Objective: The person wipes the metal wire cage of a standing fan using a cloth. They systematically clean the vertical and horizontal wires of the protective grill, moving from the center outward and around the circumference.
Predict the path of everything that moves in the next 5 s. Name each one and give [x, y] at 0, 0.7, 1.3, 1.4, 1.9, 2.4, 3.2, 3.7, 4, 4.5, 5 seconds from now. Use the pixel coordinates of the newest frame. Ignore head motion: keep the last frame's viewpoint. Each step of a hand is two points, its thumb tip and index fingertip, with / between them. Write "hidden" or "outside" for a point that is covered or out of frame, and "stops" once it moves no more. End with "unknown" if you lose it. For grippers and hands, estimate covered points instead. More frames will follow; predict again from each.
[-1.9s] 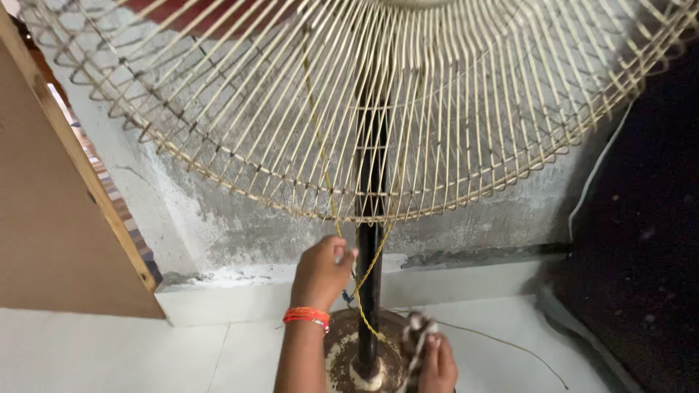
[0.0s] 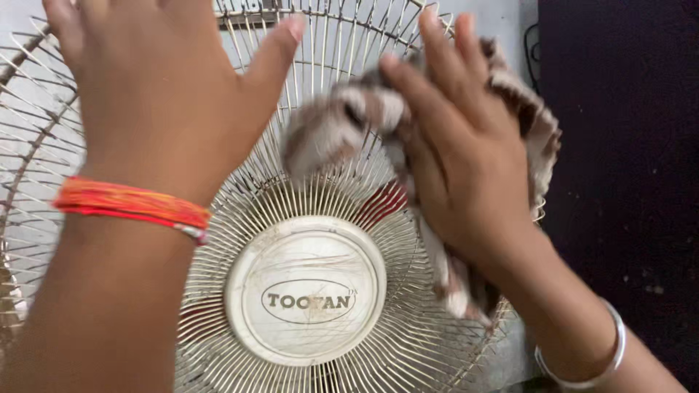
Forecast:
brown and white striped cloth: [459, 153] [483, 70] [469, 114] [473, 102] [472, 109] [480, 114] [449, 168] [444, 175] [489, 156] [466, 260] [477, 271]
right hand: [410, 123]/[392, 69] [417, 46]/[414, 2] [440, 24]/[438, 30] [429, 72]/[433, 34] [434, 86]/[434, 44] [469, 79]/[468, 55] [421, 216]/[415, 177] [423, 229]/[432, 178] [480, 181]/[475, 161] [422, 275]/[410, 251] [449, 290]/[456, 265]

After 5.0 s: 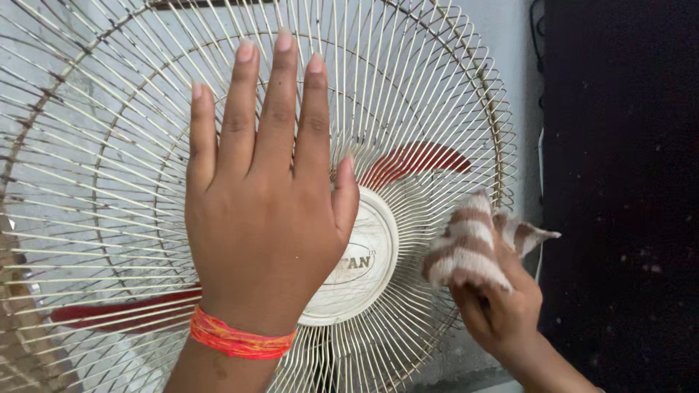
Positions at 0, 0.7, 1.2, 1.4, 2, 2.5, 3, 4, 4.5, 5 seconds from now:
brown and white striped cloth: [478, 246] [433, 275] [417, 257] [422, 322] [425, 348] [429, 340] [432, 268] [417, 172] [438, 296] [402, 248]
left hand: [346, 157]/[312, 67] [361, 173]/[342, 80] [356, 172]/[340, 80] [354, 172]/[339, 83] [351, 176]/[336, 92] [352, 175]/[338, 87] [396, 242]/[361, 116] [389, 280]/[365, 173] [367, 290]/[363, 172] [368, 289]/[361, 182]
right hand: [447, 265]/[455, 239] [411, 284]/[408, 255] [406, 267]/[414, 252] [394, 330]/[391, 319] [384, 358]/[376, 354] [380, 351]/[375, 346] [395, 293]/[399, 285] [416, 173]/[392, 165] [394, 332]/[392, 310] [402, 278]/[398, 256]

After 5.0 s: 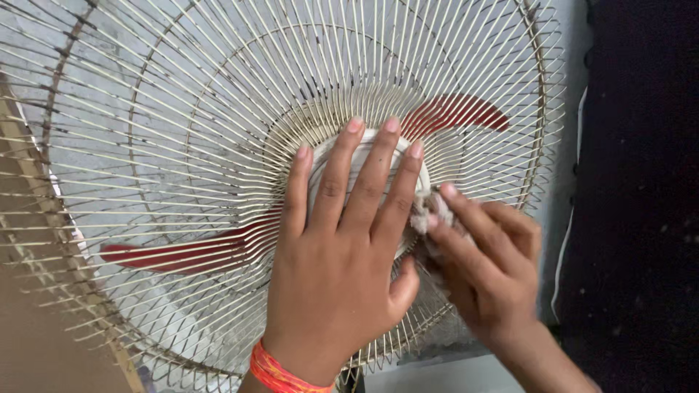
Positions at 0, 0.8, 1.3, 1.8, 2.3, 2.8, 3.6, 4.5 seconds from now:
brown and white striped cloth: [439, 218] [452, 291] [459, 271] [483, 248] [530, 244] [498, 284] [218, 341] [296, 253]
left hand: [404, 253]/[413, 145] [401, 245]/[419, 146] [404, 252]/[421, 150] [409, 255]/[427, 152] [413, 254]/[429, 152] [426, 264]/[441, 164] [233, 336]/[174, 330] [314, 304]/[321, 263]
right hand: [435, 248]/[435, 225] [438, 305]/[442, 296] [453, 263]/[463, 248] [486, 244]/[490, 227] [541, 227]/[559, 207] [500, 301]/[508, 281] [339, 318]/[340, 271] [329, 320]/[329, 299]

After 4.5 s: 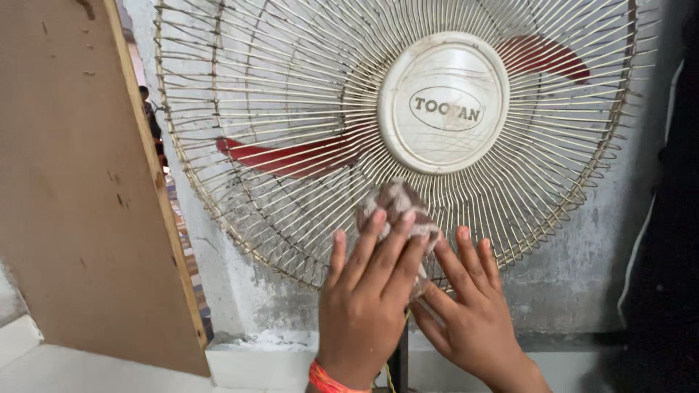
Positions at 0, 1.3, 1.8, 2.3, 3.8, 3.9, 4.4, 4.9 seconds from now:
brown and white striped cloth: [395, 224] [355, 276] [372, 303] [371, 307] [366, 304] [375, 304] [399, 310] [457, 272]
left hand: [407, 272]/[418, 233] [376, 292]/[379, 272] [389, 310]/[395, 290] [387, 316]/[387, 300] [383, 320]/[355, 297] [399, 344]/[363, 293] [336, 323]/[337, 279] [350, 296]/[316, 277]
right hand: [414, 302]/[416, 280] [407, 297]/[401, 264] [410, 292]/[400, 263] [411, 293]/[402, 266] [389, 312]/[395, 270] [383, 322]/[389, 280] [424, 298]/[430, 287] [481, 284]/[486, 278]

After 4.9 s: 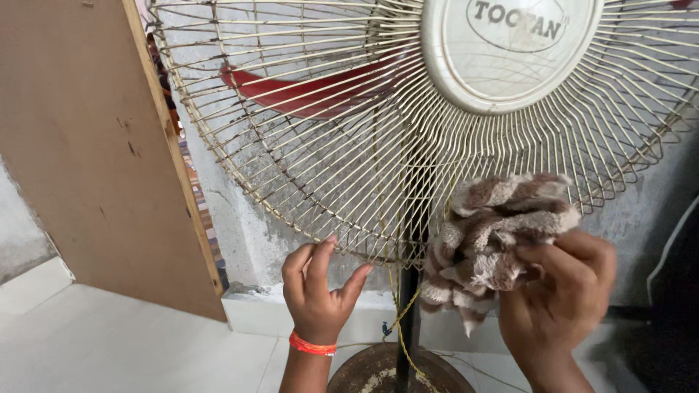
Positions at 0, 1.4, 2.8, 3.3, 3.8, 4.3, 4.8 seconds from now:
brown and white striped cloth: [497, 240] [467, 224] [447, 266] [554, 213] [481, 283] [455, 290] [535, 268]
left hand: [368, 262]/[330, 239] [361, 255]/[333, 240] [357, 248]/[340, 237] [363, 252]/[347, 242] [366, 264]/[347, 261] [395, 260]/[387, 242] [402, 271]/[388, 248]
right hand: [525, 255]/[535, 248] [441, 251]/[447, 243] [422, 279]/[429, 270] [543, 225]/[551, 206] [460, 276]/[476, 253] [430, 300]/[428, 279] [490, 256]/[493, 253]

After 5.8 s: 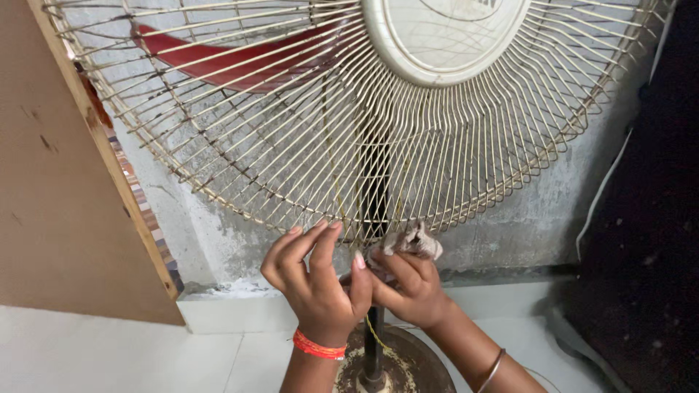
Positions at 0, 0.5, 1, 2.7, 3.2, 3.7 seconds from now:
brown and white striped cloth: [410, 243] [473, 187] outside outside outside outside
left hand: [354, 251]/[336, 224] [304, 231]/[224, 205] [333, 221]/[228, 200] [331, 220]/[230, 189] [327, 215]/[226, 192] [332, 216]/[223, 196]
right hand: [370, 288]/[364, 274] [411, 252]/[425, 215] [376, 36]/outside outside outside outside

